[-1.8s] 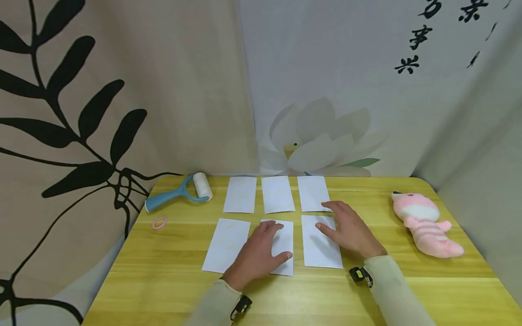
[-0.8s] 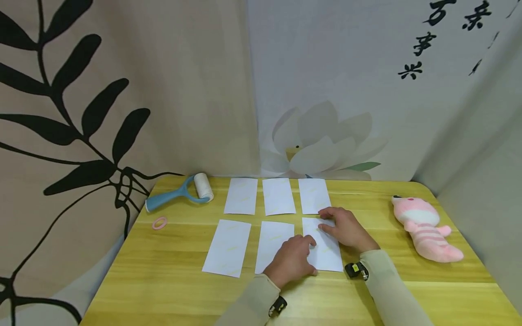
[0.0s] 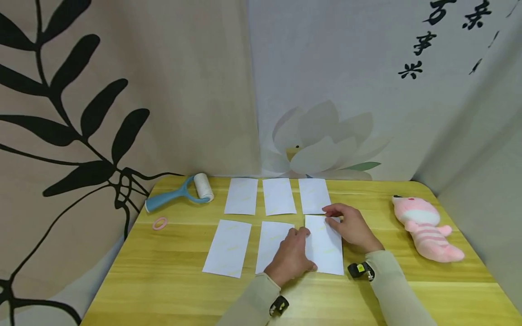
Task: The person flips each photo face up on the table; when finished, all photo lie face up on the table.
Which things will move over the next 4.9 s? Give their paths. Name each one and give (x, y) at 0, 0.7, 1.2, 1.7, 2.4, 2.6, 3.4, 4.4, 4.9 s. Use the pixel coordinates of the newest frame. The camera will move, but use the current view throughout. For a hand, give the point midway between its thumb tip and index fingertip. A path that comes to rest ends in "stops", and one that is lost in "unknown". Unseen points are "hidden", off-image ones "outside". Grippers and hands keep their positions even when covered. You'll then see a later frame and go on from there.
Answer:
family photo with white back: (324, 244) (324, 238) (323, 230) (324, 230) (320, 226) (324, 224) (325, 233) (326, 240) (325, 240)
left hand: (308, 250) (307, 237) (302, 230) (314, 231) (316, 225) (313, 226) (306, 229) (306, 234) (304, 234)
right hand: (320, 214) (326, 210) (329, 231) (326, 230) (314, 236) (312, 235) (337, 231) (335, 243) (335, 242)

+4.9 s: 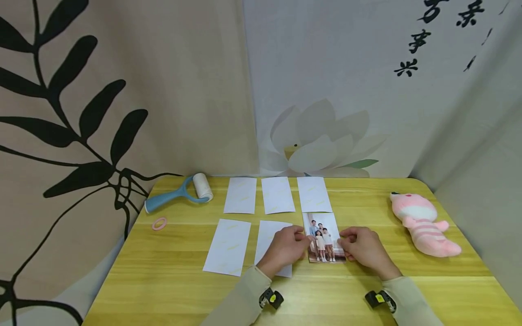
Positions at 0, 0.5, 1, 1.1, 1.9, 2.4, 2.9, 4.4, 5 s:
dog photo with white back: (273, 248) (273, 248) (273, 248) (273, 248) (273, 248) (274, 248) (276, 245) (283, 226) (281, 218)
left hand: (303, 231) (287, 228) (267, 237) (266, 240) (263, 255) (261, 249) (258, 240) (274, 227) (272, 227)
right hand: (334, 239) (321, 229) (297, 227) (294, 226) (275, 223) (278, 219) (281, 219) (283, 232) (270, 236)

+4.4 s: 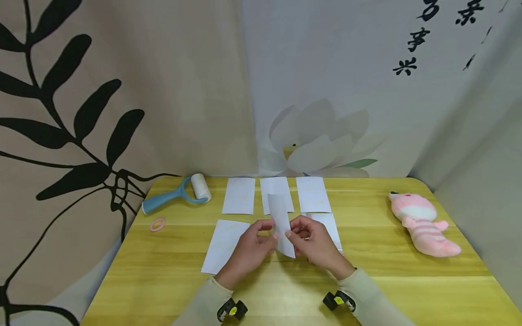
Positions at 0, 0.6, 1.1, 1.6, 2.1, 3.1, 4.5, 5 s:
dog photo with white back: (281, 226) (279, 219) (279, 224) (279, 228) (280, 236) stops
left hand: (273, 228) (271, 227) (266, 226) (259, 226) (259, 231) (260, 234) (216, 261) (214, 256)
right hand: (281, 232) (269, 237) (283, 223) (290, 228) (290, 237) (289, 239) (240, 226) (234, 226)

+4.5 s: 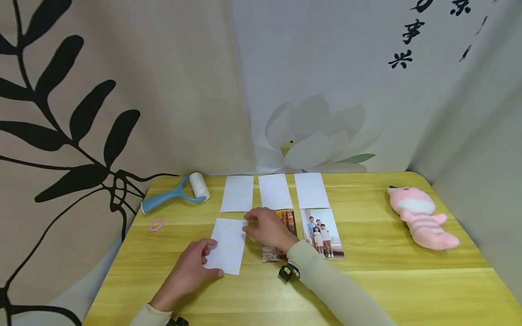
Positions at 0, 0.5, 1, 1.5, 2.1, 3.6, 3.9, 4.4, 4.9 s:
family photo with white back: (225, 245) (225, 245) (226, 245) (226, 242) (232, 232) (238, 221) (233, 218) (232, 228) (232, 242)
left hand: (215, 259) (213, 254) (212, 248) (208, 239) (213, 229) (227, 227) (219, 225) (213, 233) (214, 240)
right hand: (238, 224) (232, 224) (234, 219) (237, 217) (244, 233) (231, 220) (245, 214) (244, 229) (244, 243)

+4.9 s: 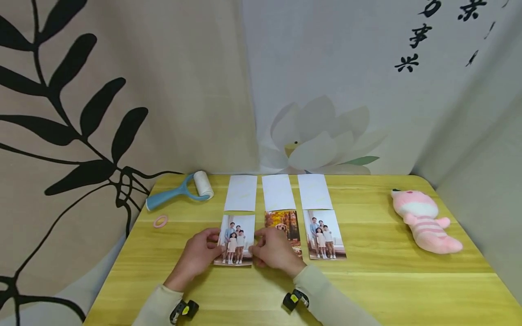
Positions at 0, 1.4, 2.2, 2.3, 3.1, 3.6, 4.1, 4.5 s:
man's portrait photo with white back: (315, 191) (315, 191) (315, 191) (315, 191) (315, 190) (315, 187) (314, 182) (308, 181)
left hand: (218, 238) (249, 216) (288, 204) (292, 202) (302, 199) (304, 199) (306, 194) (304, 187)
right hand: (247, 241) (275, 217) (308, 199) (312, 199) (317, 196) (320, 191) (316, 185) (303, 191)

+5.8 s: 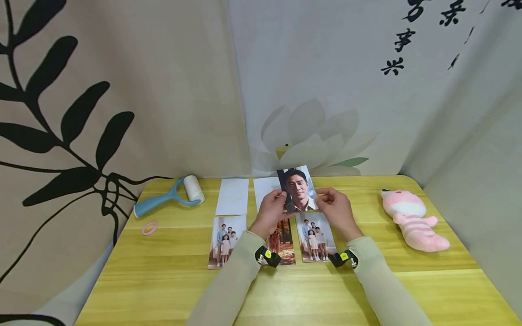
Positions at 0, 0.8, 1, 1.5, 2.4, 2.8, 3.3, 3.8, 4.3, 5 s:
left hand: (282, 192) (288, 199) (289, 200) (291, 200) (272, 199) (256, 195) (256, 194) (255, 194) (257, 195) (263, 191)
right hand: (311, 195) (317, 200) (318, 201) (319, 199) (312, 201) (292, 196) (276, 199) (272, 201) (273, 196) (272, 188)

